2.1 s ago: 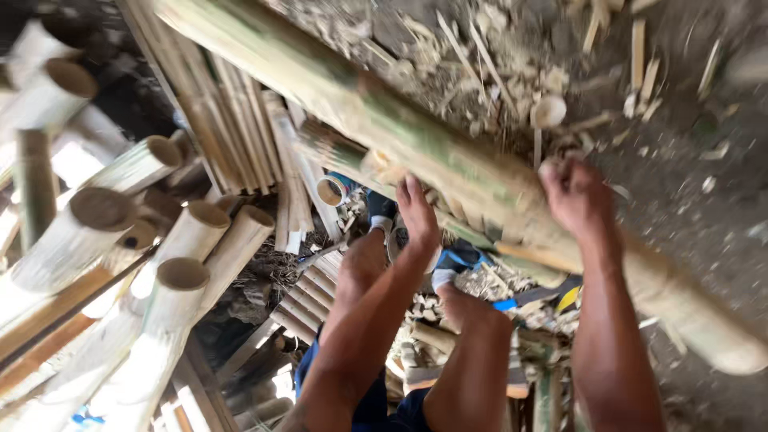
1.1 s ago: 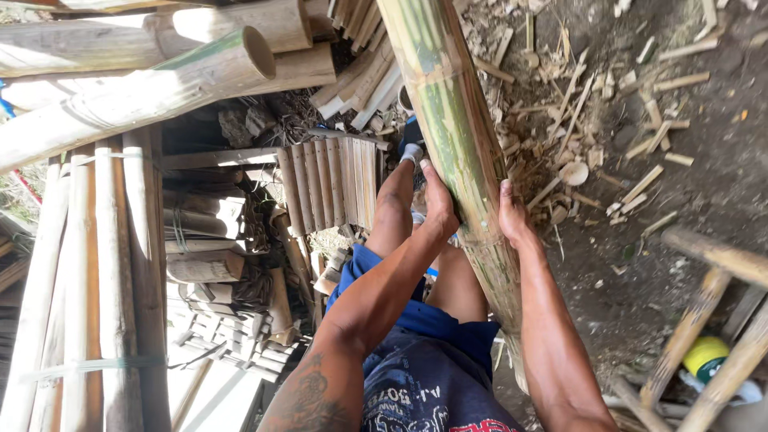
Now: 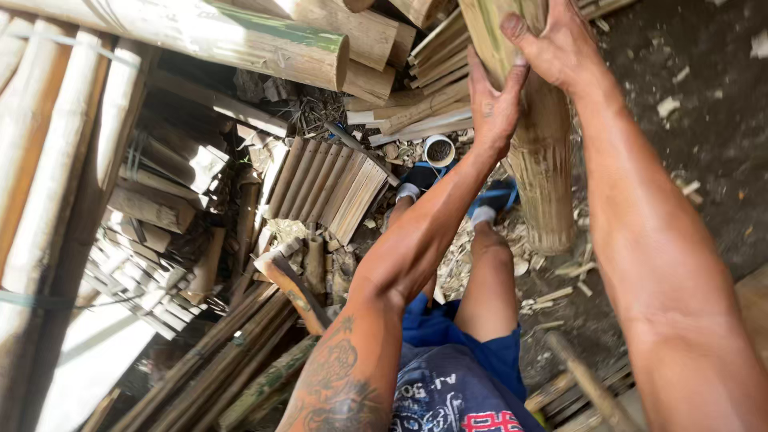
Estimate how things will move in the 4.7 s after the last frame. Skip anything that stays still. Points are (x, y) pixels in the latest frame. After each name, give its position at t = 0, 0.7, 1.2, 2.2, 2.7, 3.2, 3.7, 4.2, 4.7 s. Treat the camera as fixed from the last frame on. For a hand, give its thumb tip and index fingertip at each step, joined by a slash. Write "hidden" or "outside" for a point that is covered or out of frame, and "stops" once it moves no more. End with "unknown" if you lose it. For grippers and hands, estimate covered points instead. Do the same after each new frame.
bamboo frame with slatted panel: (528, 84) (564, 18) outside outside outside outside hidden hidden hidden
left hand: (526, 55)/(480, 37) (583, 86)/(524, 45) (543, 50)/(500, 32) outside outside outside (449, 17)/(426, 18) (414, 54)/(411, 60) (375, 25)/(388, 28)
right hand: (510, 13)/outside (556, 149)/(601, 95) (568, 52)/outside outside outside outside outside (482, 72)/(474, 76) (446, 10)/outside

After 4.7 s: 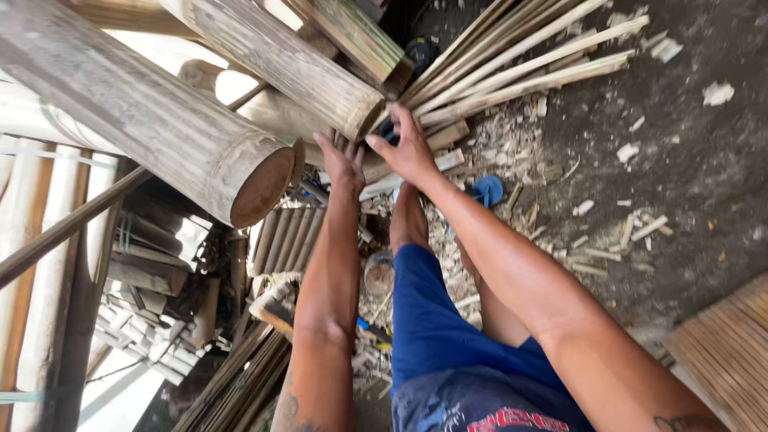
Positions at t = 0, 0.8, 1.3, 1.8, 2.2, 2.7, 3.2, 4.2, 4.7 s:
open bamboo frame with two crosspieces: (288, 62) (249, 29) outside outside (319, 67) (413, 120) (372, 135) (437, 166) (552, 218)
left hand: (312, 131)/(330, 120) (301, 119)/(317, 106) (341, 43)/(349, 45) (301, 48)/(310, 40) (429, 174)/(411, 153) (360, 152)/(381, 124) (358, 169)/(386, 149) (421, 224)/(453, 201) (501, 238)/(475, 216)
right hand: (367, 134)/(384, 103) (336, 125)/(359, 65) (399, 23)/outside (376, 56)/(393, 41) (504, 190)/(477, 151) (640, 267)/(601, 237) (405, 169)/(403, 119) (422, 207)/(411, 157) (612, 309)/(594, 255)

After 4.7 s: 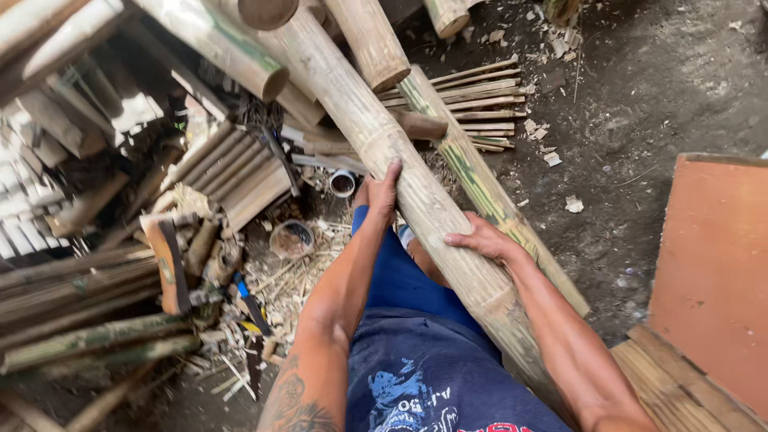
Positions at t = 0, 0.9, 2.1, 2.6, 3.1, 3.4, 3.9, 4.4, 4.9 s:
open bamboo frame with two crosspieces: (438, 204) (420, 295) (377, 297) (387, 307) (368, 292) stops
left hand: (396, 162)/(386, 158) (351, 329)/(340, 325) (345, 366)/(363, 365) (390, 374)/(384, 363) (396, 409)/(392, 402) outside/(357, 426) (307, 427)/(309, 419) (315, 384)/(319, 380) (354, 333)/(362, 326)
right hand: (446, 240)/(452, 218) (431, 378)/(425, 331) (385, 357)/(367, 331) (426, 338)/(424, 322) (432, 368)/(434, 355) (353, 396)/(353, 380) outside/(298, 424) (290, 325)/(290, 317) (276, 308)/(279, 301)

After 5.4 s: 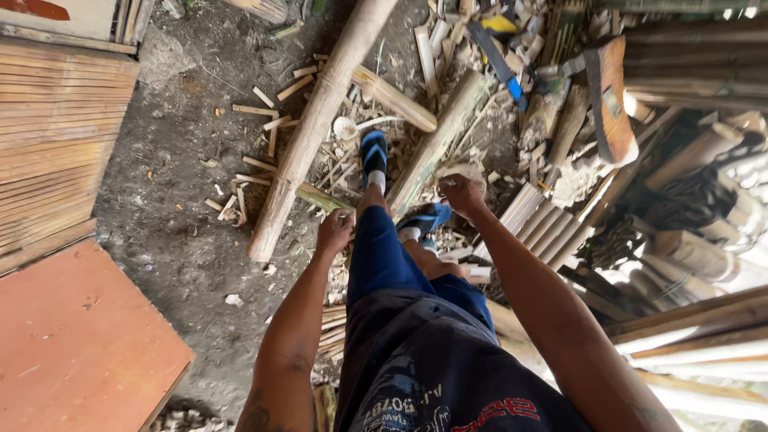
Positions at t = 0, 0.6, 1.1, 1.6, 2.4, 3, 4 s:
open bamboo frame with two crosspieces: (366, 150) (366, 150) (366, 150) (366, 150) (354, 145) (360, 156) (384, 162)
left hand: (353, 213)/(349, 209) (356, 151)/(356, 151) (381, 223)/(383, 224) (382, 208)/(378, 211) (288, 164)/(283, 163) (366, 205)/(343, 222) (419, 293)/(412, 305)
right hand: (441, 187)/(439, 182) (434, 113)/(434, 112) (466, 109)/(463, 111) (457, 136)/(457, 138) (420, 121)/(429, 102) (388, 119)/(386, 97) (415, 251)/(407, 252)

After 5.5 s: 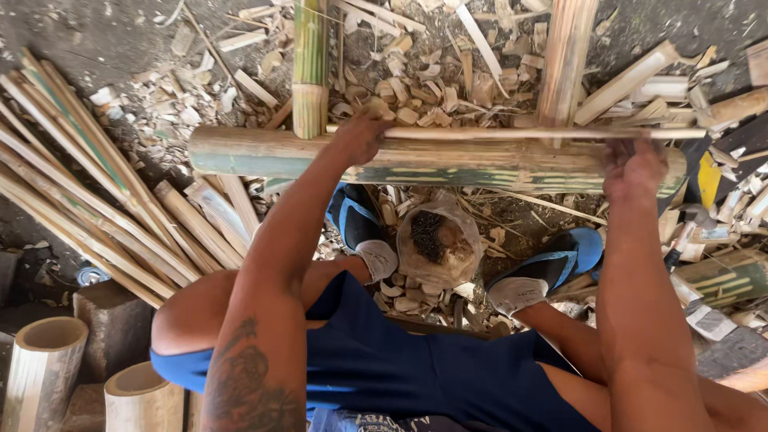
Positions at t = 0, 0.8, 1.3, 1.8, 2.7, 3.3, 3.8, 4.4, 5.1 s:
thin bamboo strip: (516, 132) (513, 139) (519, 141) (518, 141) (518, 139) (623, 146) (579, 133) (429, 47) outside
hand saw with yellow handle: (714, 168) (714, 168) (714, 168) (714, 168) (714, 168) (714, 168) (705, 170) outside outside
left hand: (385, 132)/(393, 119) (522, 141)/(526, 128) (528, 143)/(534, 131) (524, 144)/(536, 131) (522, 142)/(535, 130) (600, 159)/(620, 145) (581, 137)/(595, 121) (440, 52)/(444, 23) outside
right hand: (642, 132)/(647, 128) (624, 136)/(625, 144) (617, 140)/(628, 146) (616, 144)/(638, 151) (641, 157)/(635, 157) (685, 210)/(683, 218) (652, 220)/(665, 202) outside outside

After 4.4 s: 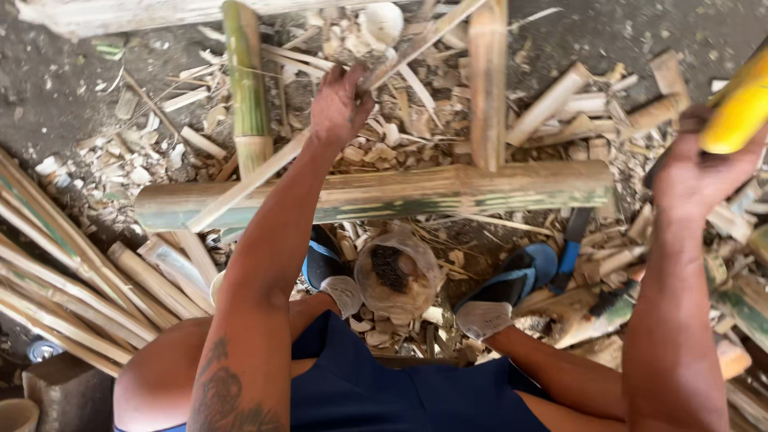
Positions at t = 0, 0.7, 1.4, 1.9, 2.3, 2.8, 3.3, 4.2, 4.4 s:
thin bamboo strip: (354, 94) (286, 17) (301, 3) outside outside outside outside (287, 2) outside
hand saw with yellow handle: (738, 106) outside outside (389, 10) outside (393, 15) outside (396, 12) (388, 1)
left hand: (366, 97)/(364, 72) outside (302, 5)/outside outside outside outside outside outside (279, 2)/outside
right hand: (706, 130)/(720, 121) (394, 27)/(399, 20) (391, 25)/(389, 22) (416, 33)/(415, 34) (400, 14)/(392, 4) (421, 39)/(421, 38) (362, 4)/outside (438, 39)/(439, 46) (431, 35)/(430, 40)

